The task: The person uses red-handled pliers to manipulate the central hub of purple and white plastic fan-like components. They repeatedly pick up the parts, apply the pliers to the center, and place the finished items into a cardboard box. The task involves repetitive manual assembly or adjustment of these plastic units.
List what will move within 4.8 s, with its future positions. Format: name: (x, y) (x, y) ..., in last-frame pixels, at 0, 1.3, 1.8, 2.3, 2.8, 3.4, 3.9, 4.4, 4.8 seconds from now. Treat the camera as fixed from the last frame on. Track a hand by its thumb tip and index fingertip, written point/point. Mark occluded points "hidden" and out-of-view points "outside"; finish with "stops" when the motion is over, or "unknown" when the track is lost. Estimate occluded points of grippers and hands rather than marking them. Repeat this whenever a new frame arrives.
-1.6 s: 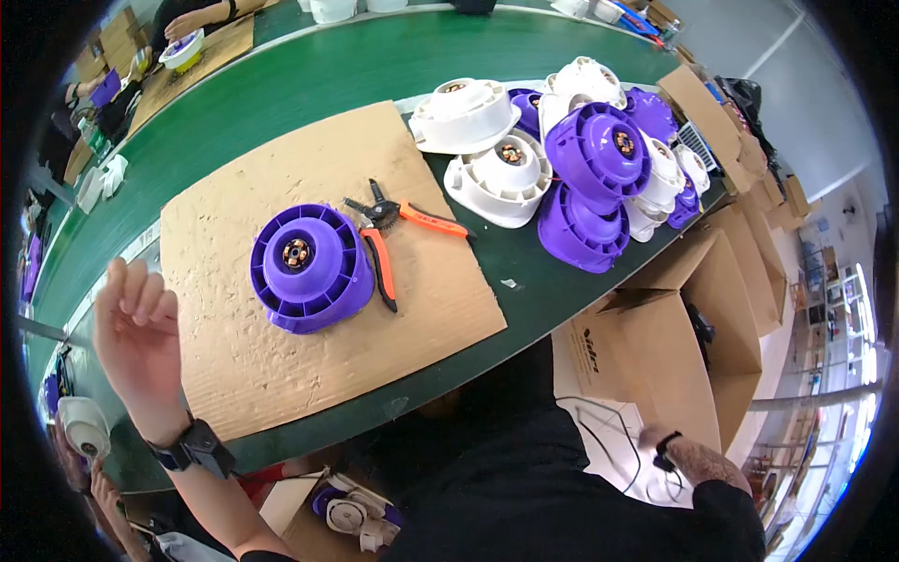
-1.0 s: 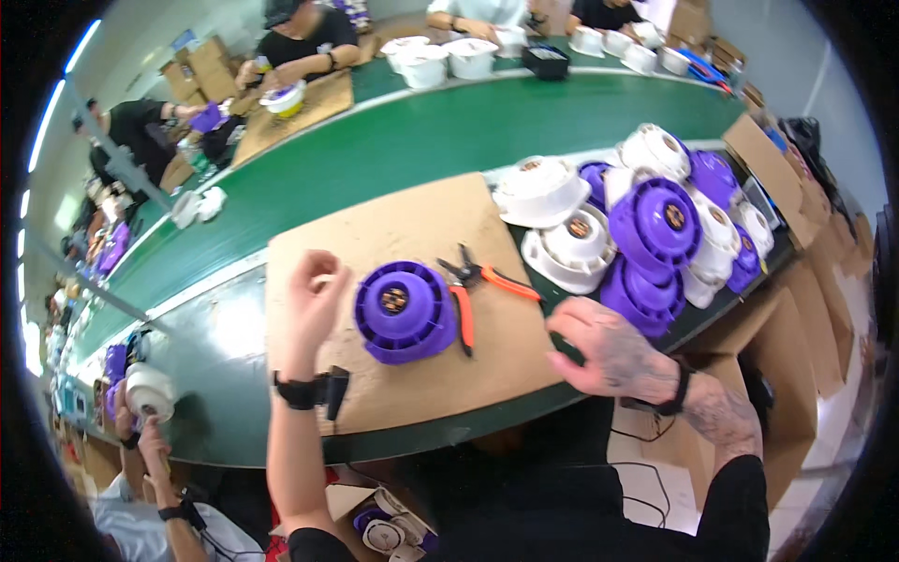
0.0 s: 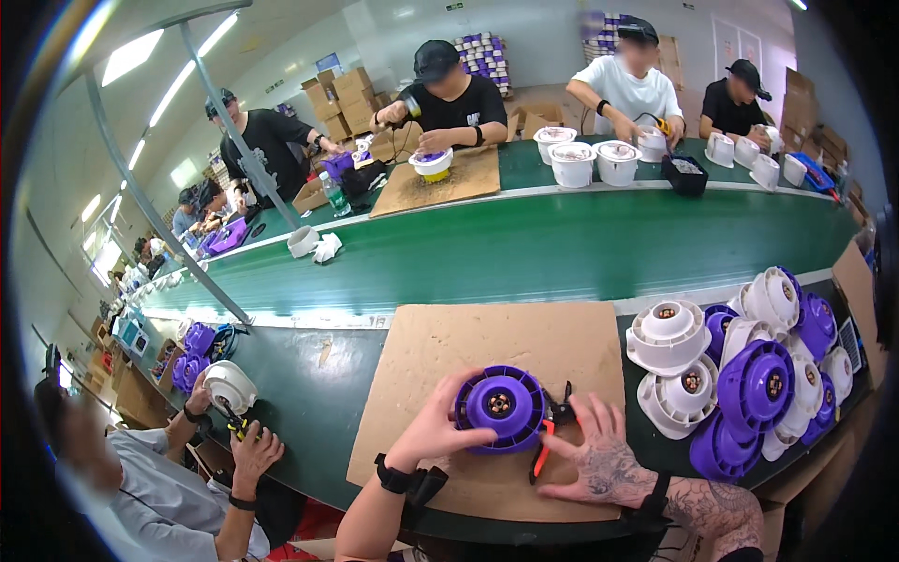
red-handled pliers: (553, 421) (553, 421) (601, 427) (614, 380) (565, 425) (566, 382) (538, 387) (536, 396) (547, 401)
purple plastic fan housing: (501, 409) (437, 439) (503, 406) (505, 391) (509, 394) (509, 393) (506, 395) (502, 388) (503, 388)
left hand: (497, 433)/(483, 373) (510, 496)/(443, 426) (494, 453)/(479, 364) (492, 407)/(484, 359) (485, 391)/(480, 354) (485, 392)/(485, 357) (482, 395)/(482, 359) (492, 395)/(470, 352) (495, 392)/(473, 351)
right hand: (544, 492)/(548, 438) (570, 471)/(572, 410) (627, 460)/(628, 410) (614, 418)/(608, 370) (577, 451)/(563, 419) (608, 384)/(597, 355) (602, 398)/(576, 347) (593, 412)/(581, 367) (595, 421)/(588, 371)

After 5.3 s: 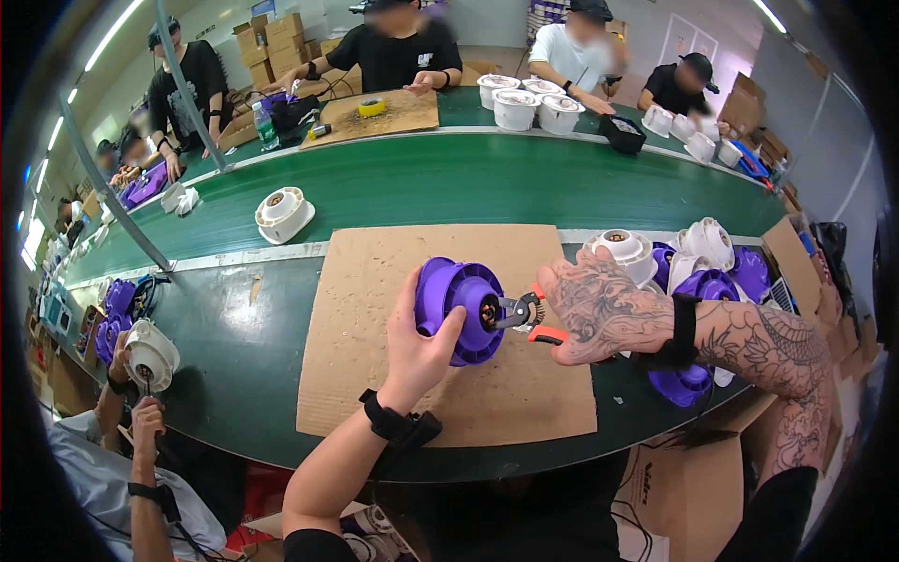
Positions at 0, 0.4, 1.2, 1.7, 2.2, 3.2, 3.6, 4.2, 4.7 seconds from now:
red-handled pliers: (531, 312) (539, 346) (540, 383) (547, 374) (546, 352) (549, 338) (539, 355) (547, 359) (498, 324)
purple plastic fan housing: (461, 312) (468, 302) (514, 304) stops
white plastic fan housing: (284, 215) (284, 215) (284, 215) (284, 215) (284, 215) (285, 173) (416, 295) (430, 328) (453, 347)
small copper-wound motor stator: hidden hidden hidden hidden hidden hidden (379, 286) (418, 313) (455, 335)
left hand: (463, 311)/(433, 267) (477, 321)/(440, 270) (417, 274)/(406, 291) (252, 250)/(229, 227) (254, 225)/(241, 211) (267, 203)/(259, 193) (360, 331)/(365, 316) (406, 307)/(376, 281) (444, 346)/(407, 299)
right hand: (565, 345)/(563, 296) (550, 384)/(562, 360) (552, 426)/(530, 387) (585, 402)/(534, 395) (581, 381)/(531, 382) (594, 363)/(555, 372) (558, 385)/(521, 374) (565, 387)/(538, 375) (535, 352)/(519, 297)

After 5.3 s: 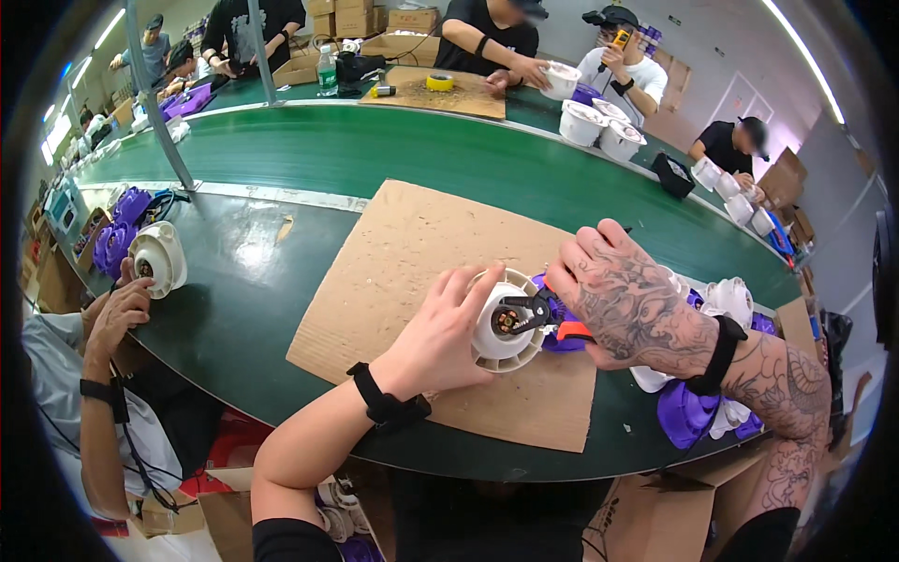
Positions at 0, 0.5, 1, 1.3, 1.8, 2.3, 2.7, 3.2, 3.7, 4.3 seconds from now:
red-handled pliers: (552, 313) (546, 316) (544, 319) (542, 318) (541, 317) (547, 308) (523, 338) (507, 353) (559, 380) (567, 369)
white plastic fan housing: (506, 322) (501, 315) (501, 313) (499, 315) (497, 314) (475, 282) (466, 269) (474, 267) (357, 204) (473, 335)
small copper-wound motor stator: (506, 320) (506, 317) (509, 318) (507, 318) (508, 316) (497, 289) (477, 300) (437, 299) (492, 316) (497, 317)
left hand: (493, 365)/(500, 265) (491, 357)/(503, 264) (491, 359)/(504, 264) (488, 360)/(505, 266) (489, 357)/(505, 265) (482, 322)/(497, 251) (476, 299)/(438, 237) (455, 298)/(403, 241) (311, 199)/(295, 188) (449, 272)/(437, 240)
right hand: (603, 335)/(581, 281) (605, 337)/(576, 284) (605, 339)/(575, 281) (600, 337)/(570, 281) (597, 334)/(574, 290) (563, 345)/(580, 326) (522, 374)/(538, 360) (508, 387)/(513, 380) (556, 411)/(547, 393) (567, 410)/(562, 366)

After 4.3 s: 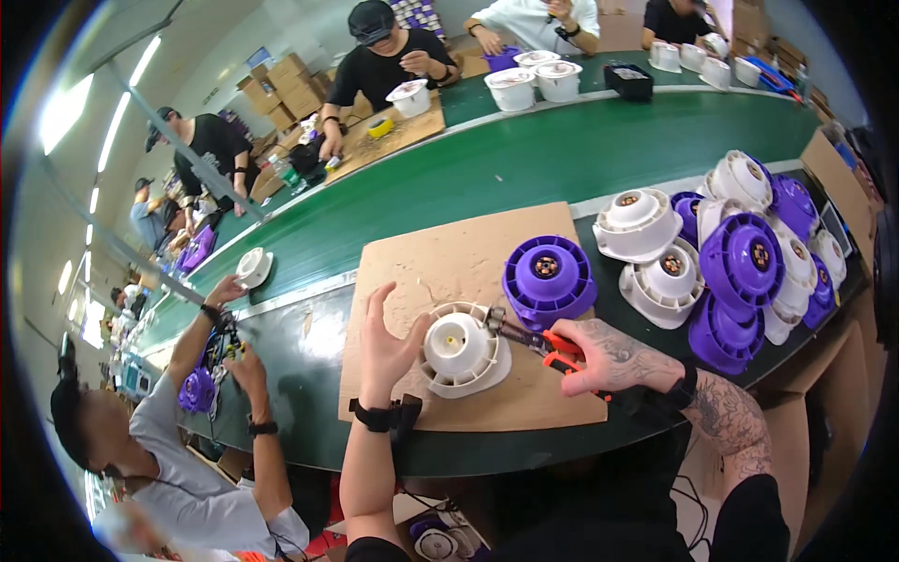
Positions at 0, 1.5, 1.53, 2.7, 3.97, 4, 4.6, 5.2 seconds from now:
red-handled pliers: (555, 348) (531, 375) (531, 375) (542, 435) (544, 430) (542, 430) (565, 419) (570, 400)
white plastic fan housing: (462, 350) (465, 310) (464, 315) (373, 220) (319, 218) stops
small copper-wound motor stator: (494, 319) hidden hidden hidden (315, 247) stops
left hand: (417, 308)/(396, 287) (462, 326)/(461, 274) (460, 330)/(460, 277) (382, 213)/(365, 210) (367, 271)/(363, 263) (366, 283)/(361, 276) (477, 554)/(473, 549) (511, 557)/(508, 560)
right hand: (563, 390)/(555, 346) (559, 413)/(539, 368) (558, 412)/(539, 364) (578, 446)/(549, 410) (580, 442)/(544, 401) (579, 443)/(543, 400) (595, 431)/(551, 395) (591, 421)/(552, 383)

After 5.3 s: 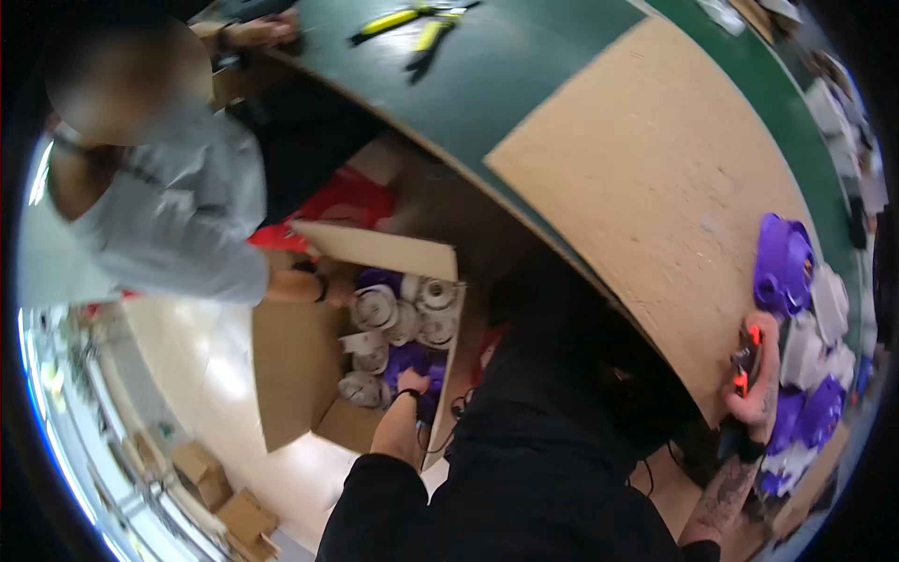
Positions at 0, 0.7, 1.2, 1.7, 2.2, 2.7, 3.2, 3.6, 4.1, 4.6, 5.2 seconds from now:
red-handled pliers: (746, 360) (741, 331) (752, 410) (766, 509) (787, 472) (796, 491) (786, 317) (811, 241) (816, 222) stops
purple plastic fan housing: (784, 267) (791, 274) (788, 341) (812, 481) (799, 480) (806, 480) (806, 480) hidden hidden hidden hidden
purple plastic fan housing: (409, 365) (411, 364) (416, 362) (682, 196) (718, 179) (739, 182) (743, 187) (760, 182) (781, 158) (785, 165) (790, 168)
left hand: (429, 376)/(416, 369) (425, 342)/(412, 332) (386, 347)/(400, 334) (671, 137)/(679, 153) (707, 103)/(700, 125) (727, 134)/(710, 144) (734, 136)/(729, 131) (753, 147)/(739, 140) (764, 138)/(748, 119) (771, 145)/(752, 116) (775, 155)/(757, 122)
right hand: (734, 391)/(750, 325) (733, 371)/(766, 328) (735, 430)/(774, 396) (753, 508)/(782, 509) (774, 478)/(788, 482) (784, 487)/(809, 483) (777, 359)/(806, 322) (816, 289)/(835, 245) (819, 276)/(838, 233) (817, 280)/(837, 235) (810, 286)/(836, 249)

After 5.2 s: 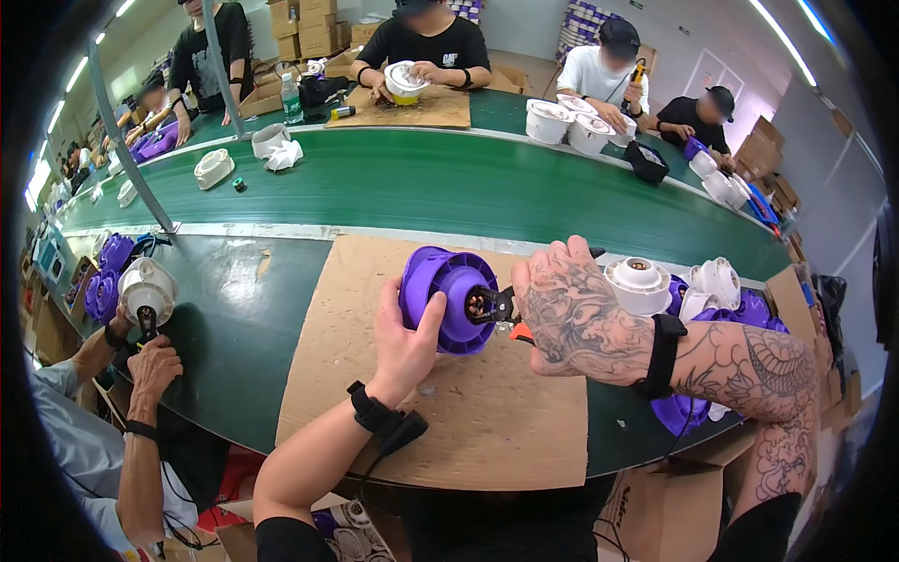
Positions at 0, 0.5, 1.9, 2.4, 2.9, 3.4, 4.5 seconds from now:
red-handled pliers: (510, 308) (524, 319) (551, 350) (527, 332) (522, 331) (531, 333) (544, 349)
purple plastic fan housing: (448, 299) (460, 305) (460, 316) (461, 320) (461, 318) (471, 318) (454, 310)
left hand: (440, 295)/(421, 276) (458, 305)/(434, 275) (439, 288)/(440, 277) (451, 296)/(442, 277) (453, 299)/(441, 282) (465, 302)/(449, 281) (445, 286)/(427, 273)
right hand: (549, 343)/(547, 295) (558, 359)/(558, 308) (582, 380)/(585, 331) (560, 361)/(556, 311) (556, 377)/(555, 305) (574, 365)/(569, 320) (574, 383)/(577, 332)

